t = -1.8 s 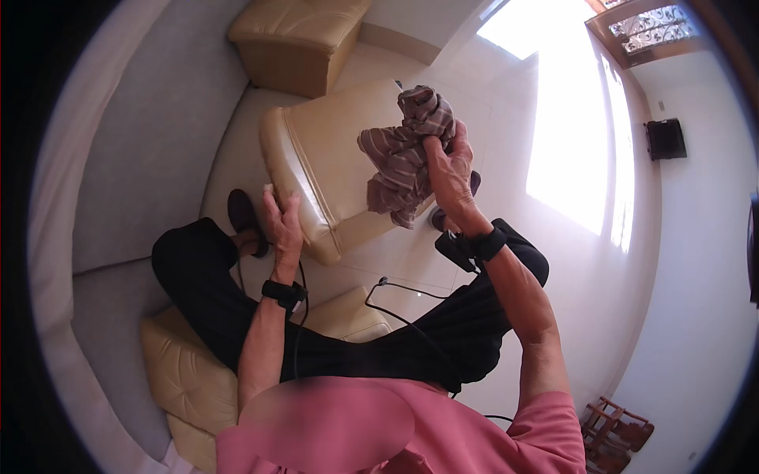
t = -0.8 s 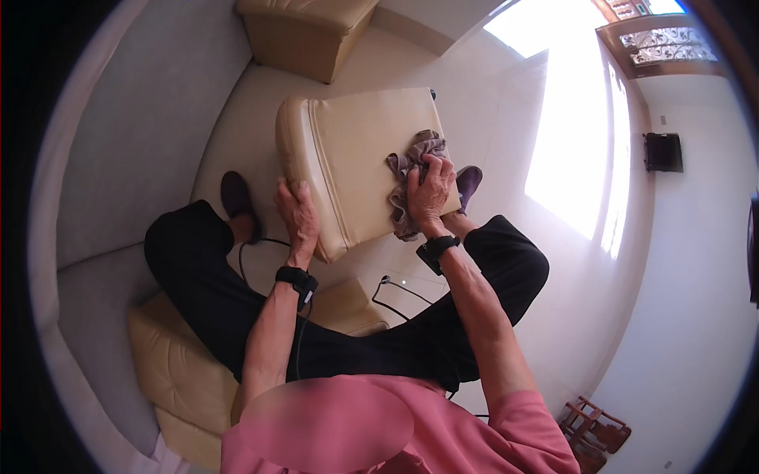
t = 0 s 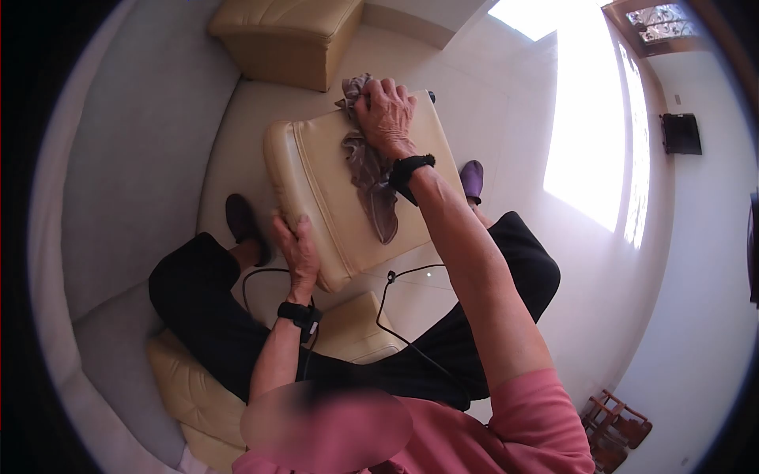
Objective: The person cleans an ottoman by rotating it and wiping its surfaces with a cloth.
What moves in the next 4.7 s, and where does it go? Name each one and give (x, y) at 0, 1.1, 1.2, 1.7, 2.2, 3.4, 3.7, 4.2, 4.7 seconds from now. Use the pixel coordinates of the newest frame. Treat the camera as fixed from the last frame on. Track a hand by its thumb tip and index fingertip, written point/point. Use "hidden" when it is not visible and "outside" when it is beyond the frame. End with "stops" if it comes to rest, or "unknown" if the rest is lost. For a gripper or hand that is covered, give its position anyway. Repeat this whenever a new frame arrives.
brown striped cloth: (368, 154) (352, 159) (351, 151) (275, 180) (276, 266) (259, 253) (301, 279) (316, 263) (356, 144)
tan leather cube ottoman: (356, 187) (302, 201) (298, 198) (297, 216) (298, 232) (294, 238) (310, 215) (321, 213) (332, 191)
left hand: (305, 217)/(286, 210) (264, 233)/(244, 224) (261, 232)/(242, 222) (260, 245)/(239, 236) (253, 263)/(233, 252) (249, 266)/(238, 253) (247, 244)/(237, 231) (257, 245)/(248, 233) (272, 221)/(266, 210)
right hand: (362, 99)/(367, 93) (355, 105)/(362, 101) (345, 93)/(353, 90) (237, 139)/(247, 138) (263, 275)/(263, 266) (241, 246)/(244, 235) (291, 305)/(289, 294) (324, 264)/(328, 256) (350, 110)/(361, 101)

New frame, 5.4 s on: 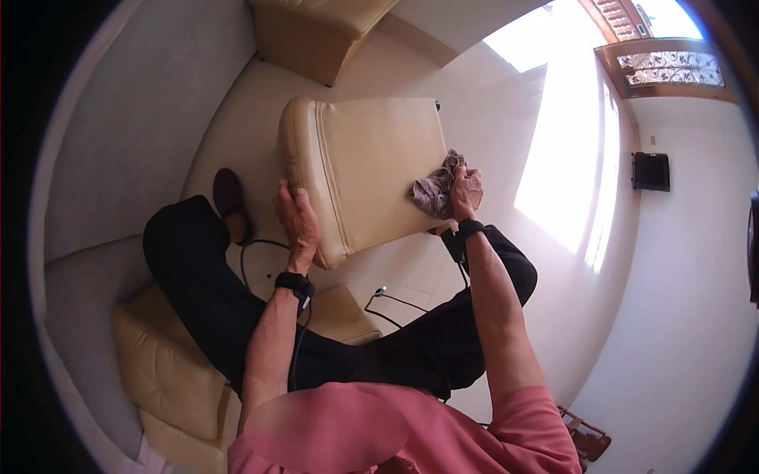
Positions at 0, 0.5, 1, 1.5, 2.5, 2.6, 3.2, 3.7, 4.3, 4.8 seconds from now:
brown striped cloth: (438, 187) (441, 168) (465, 155) (457, 150) (443, 142) (441, 140) (432, 217) (445, 225) (365, 149) (416, 140)
tan leather cube ottoman: (364, 175) (375, 166) (417, 149) (401, 147) (372, 123) (372, 114) (368, 174) (375, 158) (365, 130) (313, 124)
left hand: (303, 191)/(286, 181) (312, 181)/(298, 171) (347, 131)/(339, 145) (319, 91)/(320, 103) (266, 95)/(285, 91) (273, 86)/(291, 82) (312, 155)/(293, 149) (298, 148)/(285, 130) (304, 128)/(286, 112) (272, 150)/(253, 126)
right hand: (461, 165)/(467, 171) (464, 134)/(467, 139) (480, 115)/(483, 119) (470, 110)/(468, 119) (475, 97)/(460, 99) (476, 96)/(460, 100) (461, 175)/(452, 174) (480, 201)/(469, 198) (357, 149)/(363, 132) (411, 102)/(430, 104)

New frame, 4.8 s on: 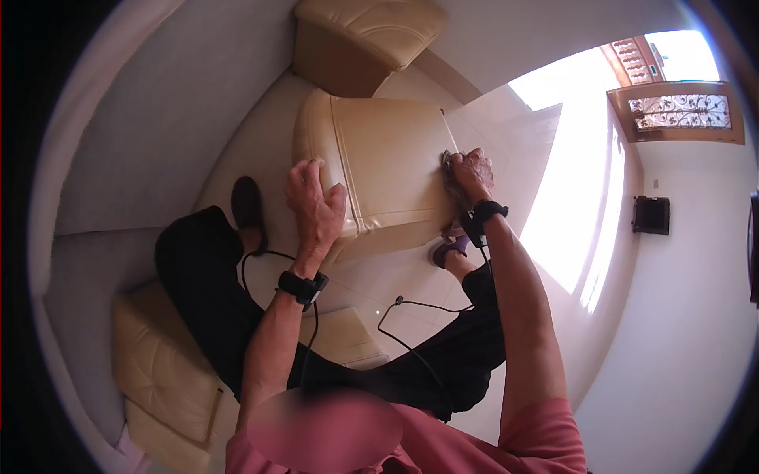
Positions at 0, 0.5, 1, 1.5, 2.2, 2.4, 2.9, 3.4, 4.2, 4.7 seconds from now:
brown striped cloth: (454, 190) (419, 149) (401, 145) (344, 125) (396, 230) (387, 249) (380, 309) (372, 287) (378, 233) (415, 294)
tan leather cube ottoman: (377, 172) (411, 176) (336, 163) (344, 157) (404, 195) (394, 198) (399, 204) (393, 183) (397, 143) (430, 177)
left hand: (335, 188)/(320, 162) (357, 183)/(345, 162) (313, 182)/(303, 160) (317, 169)/(312, 156) (345, 183)/(330, 172) (340, 191)/(326, 176) (342, 198)/(329, 184) (288, 157)/(293, 157) (330, 78)/(337, 91) (398, 68)/(390, 82)
right hand: (455, 155)/(469, 158) (353, 140)/(362, 127) (395, 116)/(405, 113) (329, 87)/(334, 84) (371, 243)/(379, 218) (372, 273)/(379, 252) (376, 283)/(377, 272) (375, 259)/(374, 258) (382, 208)/(379, 213) (431, 260)/(425, 266)

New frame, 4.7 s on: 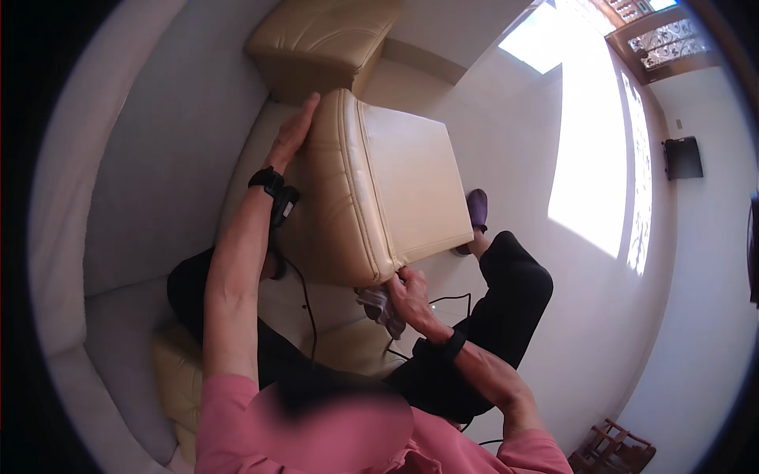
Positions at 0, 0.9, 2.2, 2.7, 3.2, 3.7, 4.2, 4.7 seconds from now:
brown striped cloth: (379, 308) (420, 306) (425, 275) (496, 294) (491, 304) (509, 283) (498, 291) (508, 304)
tan leather cube ottoman: (370, 190) (355, 194) (319, 211) (316, 208) (311, 189) (284, 170) (296, 166) (283, 150)
left hand: (308, 96)/(317, 107) (327, 135)/(322, 139) (359, 192)/(339, 163) (437, 332)/(453, 304) (443, 290)/(448, 256) (403, 240)/(403, 195) (421, 220)/(397, 167) (440, 274)/(418, 208)
right hand: (389, 273)/(389, 278) (441, 266)/(440, 264) (446, 247)/(436, 242) (527, 270)/(522, 260) (527, 273)/(522, 263) (537, 259)/(533, 249) (525, 265)/(520, 254) (536, 276)/(530, 264)

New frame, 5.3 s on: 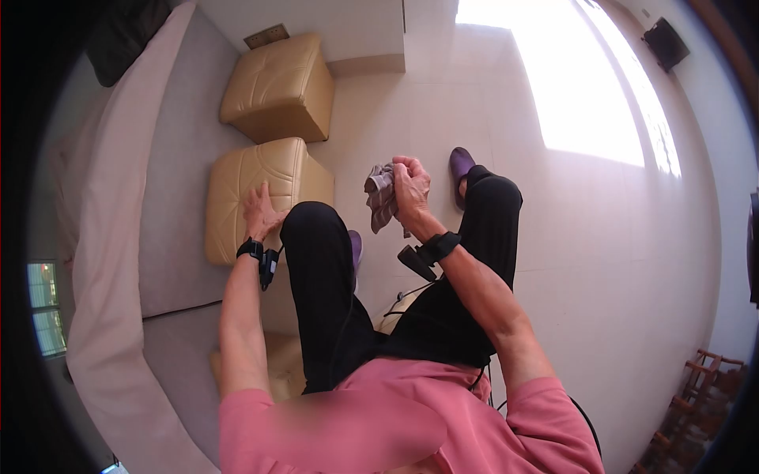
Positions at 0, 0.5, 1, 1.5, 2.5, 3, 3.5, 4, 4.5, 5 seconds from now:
brown striped cloth: (381, 197) (357, 212) (354, 215) (366, 203) (358, 175) (363, 172) (365, 183) (375, 205) (375, 205) (371, 192)
tan leather cube ottoman: (267, 199) (260, 201) (250, 234) stops
tan leather cube ottoman: (279, 90) (279, 90) (279, 90) (279, 90) (279, 90) (290, 94) (284, 109) (306, 159) (340, 167) (333, 149)
left hand: (288, 213)/(264, 181) (279, 216)/(253, 185) (264, 108)/(255, 97) (194, 143)/(187, 130) (281, 107)/(281, 119) (299, 98)/(298, 97) (319, 115)/(328, 123) (339, 176)/(341, 182) (375, 204)/(378, 219) (289, 132)/(276, 133)
right hand: (396, 165)/(393, 160) (366, 177)/(363, 174) (360, 185)/(355, 184) (373, 173)/(366, 171) (370, 163)/(366, 160) (374, 162)/(370, 160) (378, 161)/(372, 159) (388, 179)/(382, 175) (389, 180)/(383, 176) (386, 170)/(380, 166)

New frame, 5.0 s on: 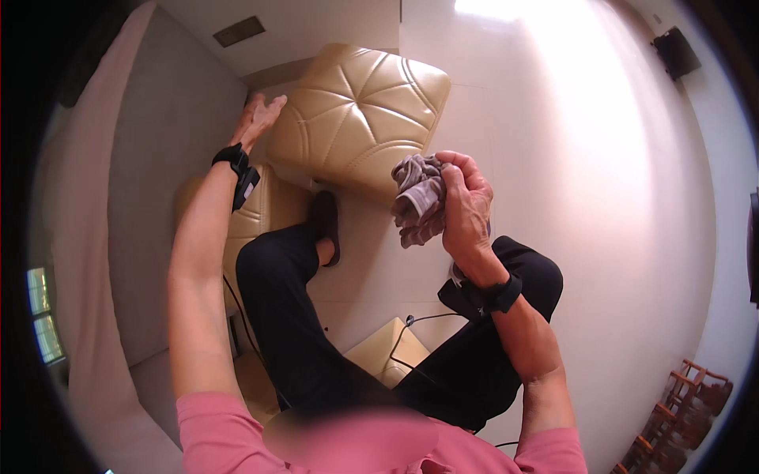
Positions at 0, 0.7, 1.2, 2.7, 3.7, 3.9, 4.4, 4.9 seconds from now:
brown striped cloth: (419, 198) (427, 177) (434, 212) (349, 207) (360, 126) (369, 201) (395, 142) (404, 94)
tan leather cube ottoman: (359, 118) (402, 103) (410, 150) (398, 170) stops
left hand: (282, 94)/(263, 96) (350, 86)/(323, 90) (342, 169)/(332, 176) (321, 173)/(304, 156) (346, 153)/(318, 133) (333, 173)/(305, 152) (350, 152)/(325, 133) (350, 146)/(327, 128)
right hand: (448, 165)/(438, 156) (449, 150)/(442, 142) (461, 171)/(453, 164) (352, 207)/(365, 182) (351, 101)/(364, 85) (375, 190)/(381, 167) (387, 110)/(400, 97) (393, 61)/(410, 60)

